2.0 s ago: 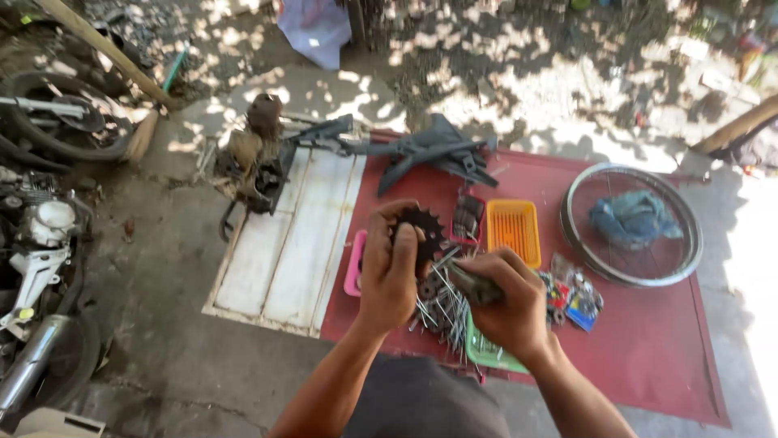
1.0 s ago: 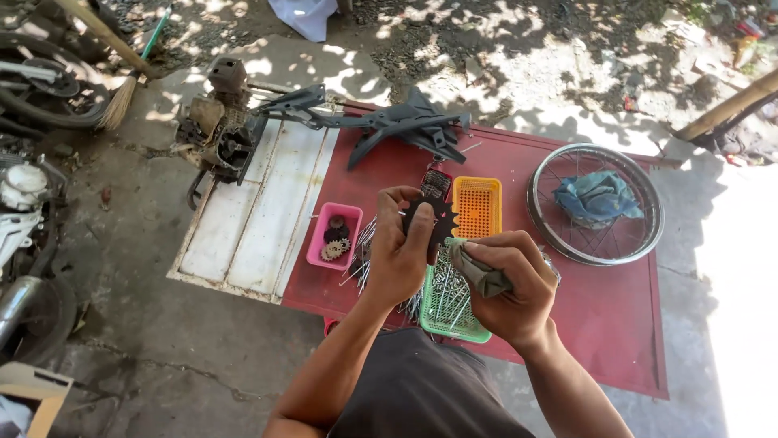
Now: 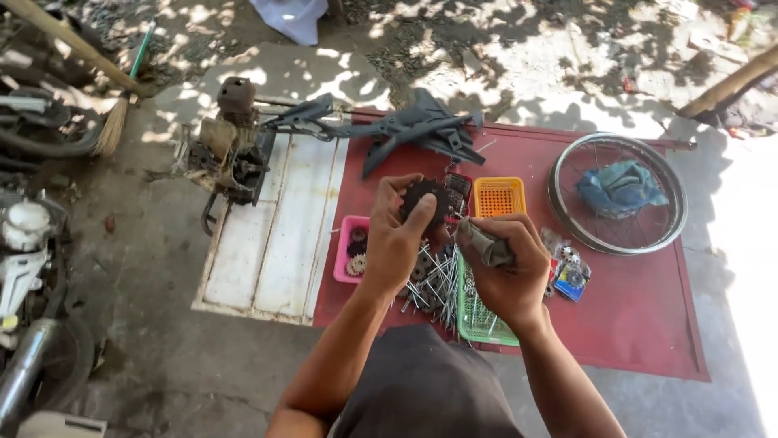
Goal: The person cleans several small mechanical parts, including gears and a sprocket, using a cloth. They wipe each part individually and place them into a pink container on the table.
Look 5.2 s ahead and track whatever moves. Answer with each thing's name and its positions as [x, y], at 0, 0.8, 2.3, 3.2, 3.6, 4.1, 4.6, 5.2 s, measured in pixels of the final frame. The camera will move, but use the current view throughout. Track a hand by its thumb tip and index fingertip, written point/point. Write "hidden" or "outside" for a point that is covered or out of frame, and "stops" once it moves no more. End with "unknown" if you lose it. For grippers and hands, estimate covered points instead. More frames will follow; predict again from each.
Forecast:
black sprocket: [424, 203] [458, 195] [408, 215] [440, 249] [371, 270] [353, 233] stops
gray-green cloth: [485, 243] [513, 251] [453, 279] [483, 268] [396, 278] [398, 274] [512, 294] [530, 288]
left hand: [426, 195]/[421, 175] [441, 188]/[454, 176] [412, 222]/[417, 196] [437, 266]/[440, 262] [376, 288]/[376, 293] [375, 278]/[370, 275] [495, 286]/[497, 288] [523, 268]/[524, 251]
right hand: [462, 227]/[478, 225] [495, 230]/[504, 227] [438, 254]/[449, 257] [466, 270]/[472, 260] [388, 281]/[389, 278] [392, 275]/[394, 272] [506, 290]/[513, 287] [520, 284]/[526, 281]

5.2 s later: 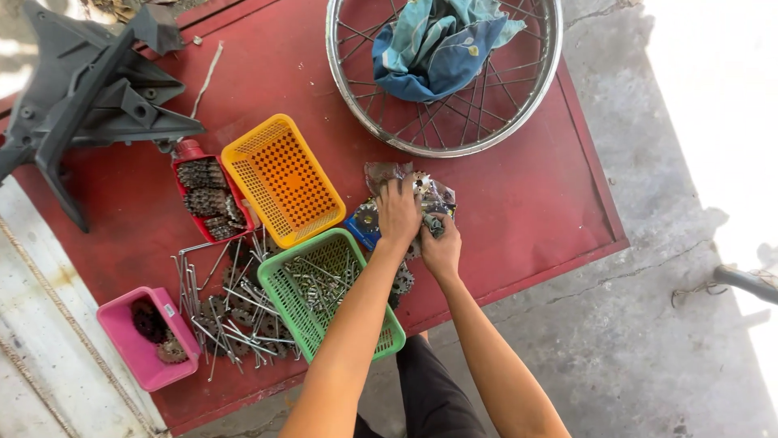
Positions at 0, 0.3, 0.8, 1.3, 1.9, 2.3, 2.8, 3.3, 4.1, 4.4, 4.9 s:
gray-green cloth: [434, 224] [447, 229] [429, 253] [318, 337] [247, 387] [334, 393] outside outside outside outside outside
tan metal sprocket: [421, 184] [423, 187] [389, 251] outside outside outside outside outside hidden hidden outside
left hand: [419, 197]/[410, 176] [422, 194]/[411, 178] [378, 229]/[385, 213] [234, 331]/[302, 291] [164, 384]/[247, 323] [233, 378]/[220, 340] outside/[215, 425] outside outside outside outside
right hand: [421, 227]/[428, 217] [441, 228]/[445, 221] [412, 262]/[414, 240] [308, 344]/[290, 323] [245, 385]/[225, 373] [313, 398]/[287, 387] outside outside outside outside outside

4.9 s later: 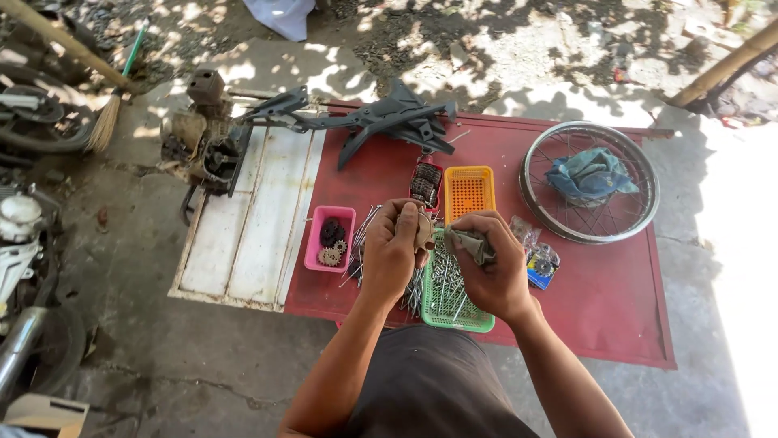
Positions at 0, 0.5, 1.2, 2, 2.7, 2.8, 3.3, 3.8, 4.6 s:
gray-green cloth: [469, 246] [405, 261] [454, 275] [451, 260] [398, 273] [409, 278] [445, 267] [495, 262] [397, 255]
tan metal sprocket: [418, 230] [381, 230] [415, 240] [416, 234] [369, 223] [371, 225] [418, 230] [446, 232] [367, 223]
left hand: [407, 205]/[425, 207] [369, 202]/[387, 207] [412, 217]/[418, 218] [400, 206]/[413, 202] [363, 205]/[378, 207] [374, 210]/[384, 207] [414, 216]/[428, 215] [438, 219]/[446, 218] [360, 208]/[373, 222]
right hand: [455, 234]/[456, 226] [403, 250]/[398, 241] [438, 252]/[440, 249] [453, 251]/[440, 240] [397, 263]/[393, 253] [403, 261]/[403, 256] [442, 253]/[435, 250] [478, 246]/[481, 240] [393, 241]/[387, 236]

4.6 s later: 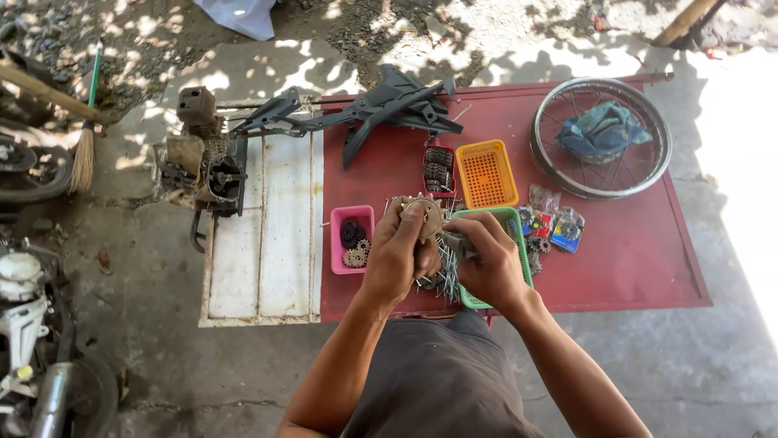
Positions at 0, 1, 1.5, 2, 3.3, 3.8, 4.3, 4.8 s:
gray-green cloth: [459, 243] [542, 235] [508, 235] [452, 256] [531, 233] [482, 246] [455, 269] [495, 253]
tan metal sprocket: [422, 218] [481, 219] [455, 231] [406, 224] [460, 233] [439, 224] [416, 225] [440, 224]
left hand: [413, 204]/[427, 215] [486, 200]/[475, 194] [447, 217]/[454, 216] [396, 211]/[408, 215] [473, 222]/[458, 210] [428, 211]/[439, 202] [414, 209]/[418, 209] [438, 207]/[446, 204]
right hand: [451, 230]/[446, 227] [516, 225]/[522, 220] [489, 232]/[488, 223] [433, 236]/[433, 234] [513, 228]/[512, 220] [477, 232]/[464, 231] [436, 251]/[440, 242] [479, 232]/[475, 231]

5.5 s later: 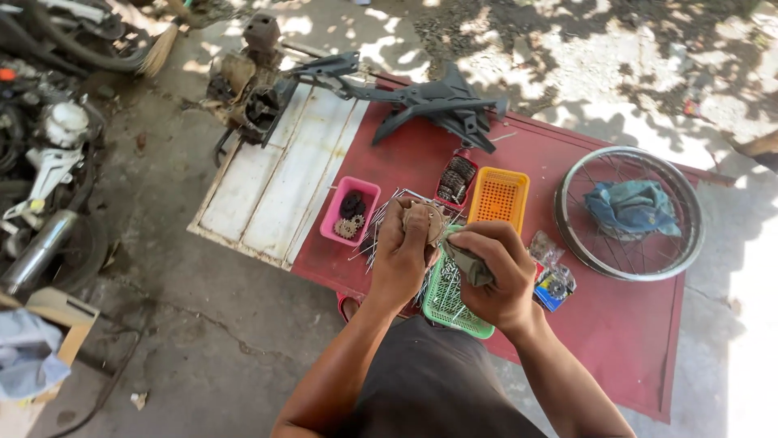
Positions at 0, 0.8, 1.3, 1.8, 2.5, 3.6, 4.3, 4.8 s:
gray-green cloth: [469, 264] [411, 247] [443, 256] [483, 263] [410, 244] [469, 251] [445, 220] [478, 237]
tan metal sprocket: [424, 223] [398, 209] [421, 212] [440, 226] [381, 197] [436, 217] [404, 181] [439, 201]
left hand: [417, 206]/[429, 208] [396, 193]/[406, 204] [420, 198]/[429, 210] [430, 207]/[448, 225] [378, 183]/[391, 199] [440, 209]/[446, 197] [404, 170]/[410, 165] [435, 184]/[441, 183]
right hand: [457, 242]/[451, 240] [412, 220]/[408, 219] [433, 232]/[435, 230] [466, 245]/[474, 240] [408, 225]/[404, 219] [454, 236]/[461, 229] [432, 206]/[437, 198] [471, 218]/[467, 210]

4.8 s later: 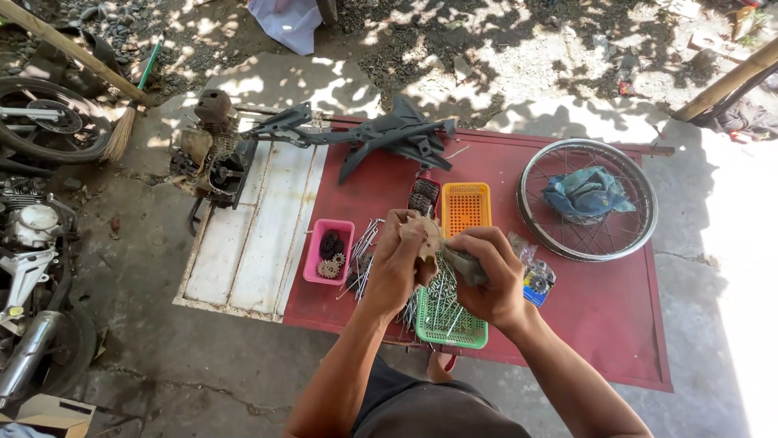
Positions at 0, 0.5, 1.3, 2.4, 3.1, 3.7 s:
gray-green cloth: [464, 264] [436, 275] [425, 281] [385, 306] [451, 304] [461, 308]
tan metal sprocket: [421, 237] [393, 236] [391, 249] [366, 264] [413, 274] [422, 276]
left hand: [412, 222]/[418, 220] [393, 231]/[401, 226] [386, 236]/[393, 242] [358, 249]/[378, 260] [424, 271]/[422, 265] [430, 274]/[432, 267]
right hand: [453, 247]/[448, 241] [419, 260]/[423, 255] [409, 264]/[411, 260] [374, 288]/[373, 280] [438, 287]/[439, 283] [450, 305]/[455, 285]

